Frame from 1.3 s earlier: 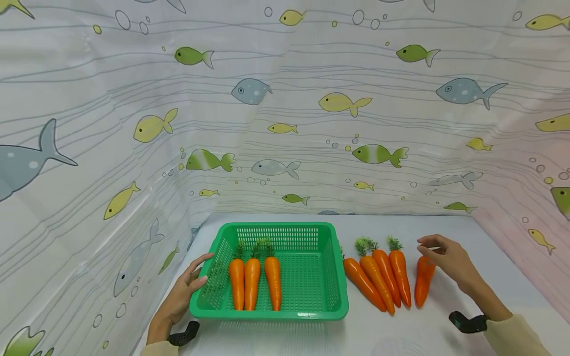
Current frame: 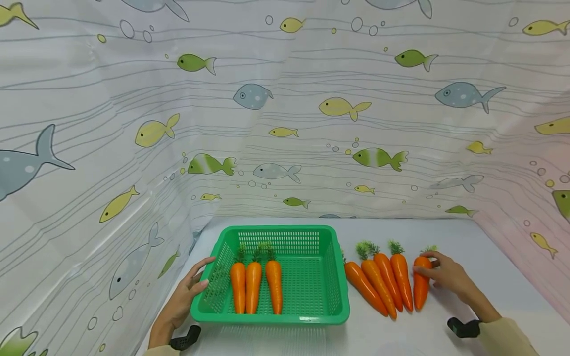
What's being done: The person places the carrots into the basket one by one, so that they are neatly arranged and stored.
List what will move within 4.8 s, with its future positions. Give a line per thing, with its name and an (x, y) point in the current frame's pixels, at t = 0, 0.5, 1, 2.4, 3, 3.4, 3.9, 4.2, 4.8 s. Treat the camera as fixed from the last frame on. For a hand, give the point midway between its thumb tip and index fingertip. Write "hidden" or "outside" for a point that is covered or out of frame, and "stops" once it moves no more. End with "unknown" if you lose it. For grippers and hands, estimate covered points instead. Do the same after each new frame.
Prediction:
orange toy carrot: (421, 280) (425, 276) (422, 266) (384, 251) (362, 248) (345, 247) (322, 253) (308, 255) (288, 262)
right hand: (416, 264) (419, 259) (416, 248) (377, 230) (355, 228) (338, 228) (311, 233) (296, 236) (276, 246)

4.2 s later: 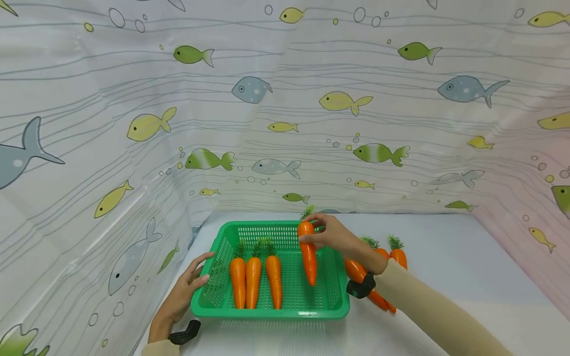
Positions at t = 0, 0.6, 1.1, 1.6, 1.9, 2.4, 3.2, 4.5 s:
orange toy carrot: (308, 251) (288, 258) (285, 270) (287, 277) stops
orange toy carrot: (399, 261) (399, 261) (399, 261) (399, 261) (399, 261) (399, 261) (399, 261) (403, 276)
right hand: (297, 232) (276, 242) (272, 255) (276, 261) (276, 263) (287, 242) (347, 232) (391, 257)

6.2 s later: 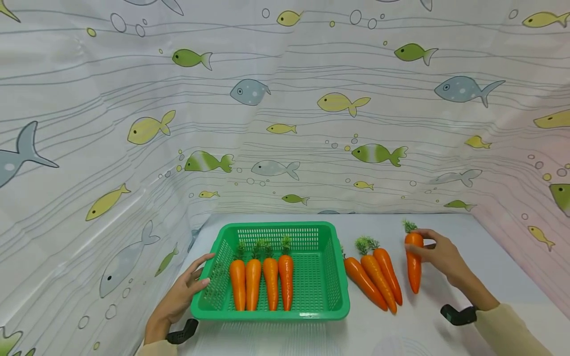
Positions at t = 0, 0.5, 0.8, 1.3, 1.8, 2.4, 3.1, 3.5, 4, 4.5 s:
orange toy carrot: (414, 261) (406, 254) (401, 252) (389, 249) (376, 247) (351, 251) (325, 254) (310, 262) (301, 275) (298, 279)
right hand: (405, 241) (397, 234) (392, 231) (381, 227) (366, 226) (341, 230) (312, 234) (296, 245) (287, 259) (289, 262)

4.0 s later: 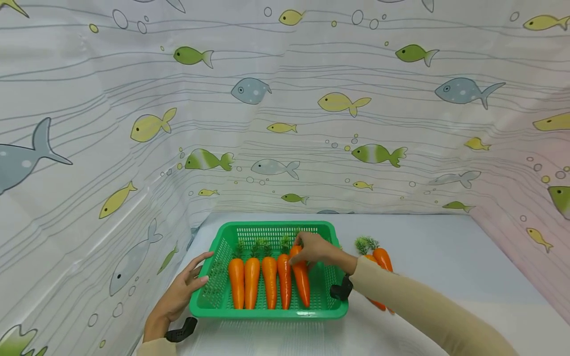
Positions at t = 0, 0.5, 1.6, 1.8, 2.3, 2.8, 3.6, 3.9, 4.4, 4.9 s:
orange toy carrot: (384, 260) (384, 260) (384, 260) (384, 260) (384, 260) (396, 277) (402, 277) (406, 275) (404, 276) (404, 269)
right hand: (286, 258) (288, 261) (332, 237) (346, 239) (368, 247) (374, 255) (377, 254) (384, 252) (381, 250) (384, 243)

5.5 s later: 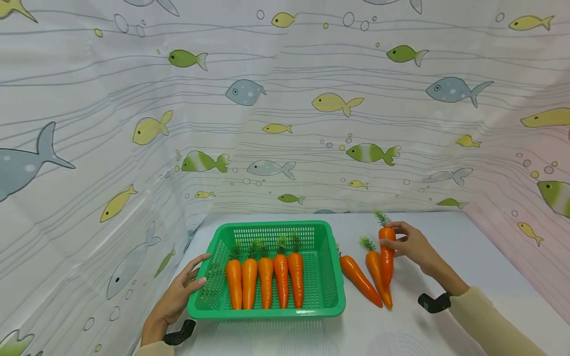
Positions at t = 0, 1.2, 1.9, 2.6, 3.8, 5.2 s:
orange toy carrot: (387, 254) (355, 242) (327, 241) (295, 250) (248, 271) (228, 278)
right hand: (379, 234) (347, 222) (318, 222) (284, 231) (235, 255) (222, 262)

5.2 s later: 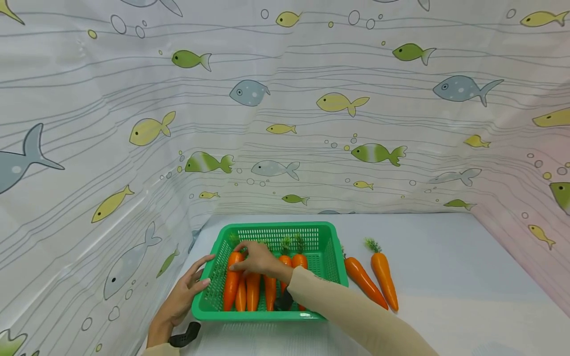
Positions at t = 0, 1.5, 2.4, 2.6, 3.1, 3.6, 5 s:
right hand: (226, 263) (274, 235) (347, 238) (361, 242) (371, 256) (369, 263) (373, 244)

